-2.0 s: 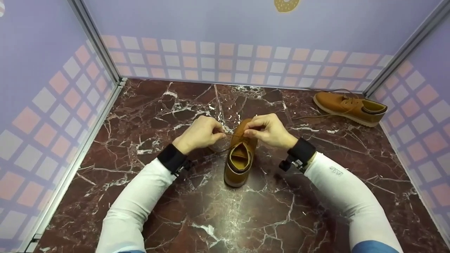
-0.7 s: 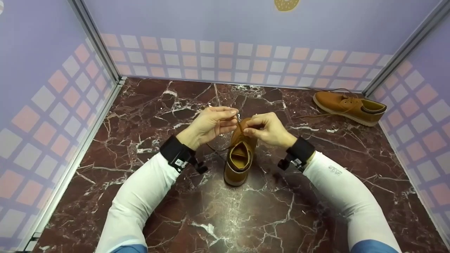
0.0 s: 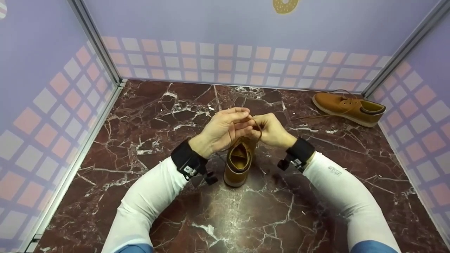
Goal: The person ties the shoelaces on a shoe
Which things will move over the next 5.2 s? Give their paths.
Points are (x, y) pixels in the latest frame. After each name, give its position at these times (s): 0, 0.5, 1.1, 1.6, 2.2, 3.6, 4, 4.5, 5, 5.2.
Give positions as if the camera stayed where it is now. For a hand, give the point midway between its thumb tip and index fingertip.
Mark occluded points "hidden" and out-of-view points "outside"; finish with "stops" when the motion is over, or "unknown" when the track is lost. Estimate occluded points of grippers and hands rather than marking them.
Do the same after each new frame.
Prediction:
left hand: (245, 110) (246, 122) (249, 136) (244, 138) (244, 132) stops

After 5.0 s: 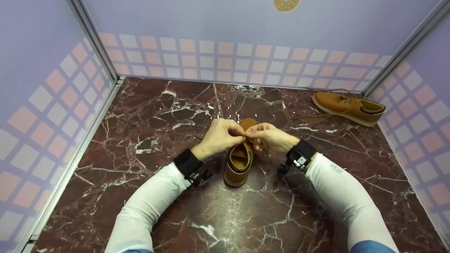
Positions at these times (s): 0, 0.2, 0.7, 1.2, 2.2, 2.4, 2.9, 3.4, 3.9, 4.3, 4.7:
left hand: (242, 133) (242, 133) (241, 130) (241, 130) (237, 131) (235, 133) (232, 135) (231, 138) (231, 131) (232, 141) (233, 136)
right hand: (244, 134) (245, 132) (246, 131) (247, 128) (249, 129) (253, 131) (259, 135) (260, 137) (260, 132) (256, 140) (260, 136)

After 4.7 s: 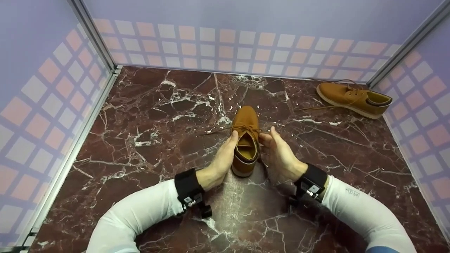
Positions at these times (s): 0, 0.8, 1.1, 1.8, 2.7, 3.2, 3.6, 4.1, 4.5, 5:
brown leather lace-up shoe: (245, 141) (229, 128) (222, 118) (215, 110) stops
brown leather lace-up shoe: (354, 100) (354, 100) (354, 100) (354, 100) (354, 100) (354, 100) (355, 99) (354, 97) (354, 99) (344, 103)
left hand: (235, 129) (222, 114) (216, 105) (208, 96) (244, 121) (256, 158) (256, 158) (266, 148) (268, 142) (270, 147)
right hand: (262, 129) (242, 115) (235, 104) (225, 97) (258, 95) (315, 91) (347, 95) (359, 102) (361, 101) (345, 102)

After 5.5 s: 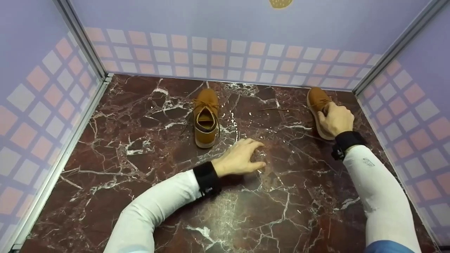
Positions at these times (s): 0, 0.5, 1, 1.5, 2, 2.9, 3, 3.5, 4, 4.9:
brown leather lace-up shoe: (322, 112) (308, 116) (307, 117) (285, 124) (262, 133) (246, 149) (245, 151) (245, 154) stops
left hand: (261, 152) (261, 151) (260, 150) (260, 134) (255, 128) (240, 152) (240, 154) (238, 149) (232, 138) (233, 141)
right hand: (320, 110) (304, 115) (306, 112) (284, 124) (261, 136) (249, 160) (249, 161) (255, 156) (262, 141) (258, 145)

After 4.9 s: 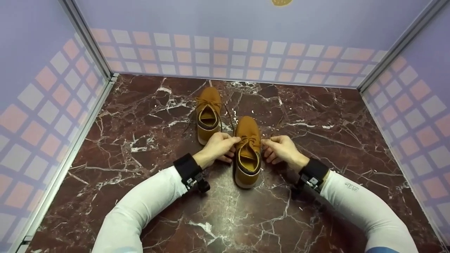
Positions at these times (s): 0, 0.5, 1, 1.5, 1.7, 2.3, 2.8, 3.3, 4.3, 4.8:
left hand: (235, 139) (237, 127) (243, 120) (246, 111) (255, 112) (260, 129) (256, 130) (259, 133) (253, 127) (254, 124)
right hand: (260, 143) (269, 128) (275, 120) (277, 116) (277, 115) (274, 114) (265, 105) (254, 103) (252, 115) (259, 129)

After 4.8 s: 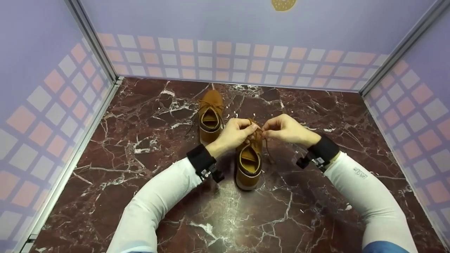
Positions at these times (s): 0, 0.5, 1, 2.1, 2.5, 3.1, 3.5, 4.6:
right hand: (260, 131) (265, 131) (268, 126) (257, 138) (252, 147) (258, 152) (251, 143) (252, 139)

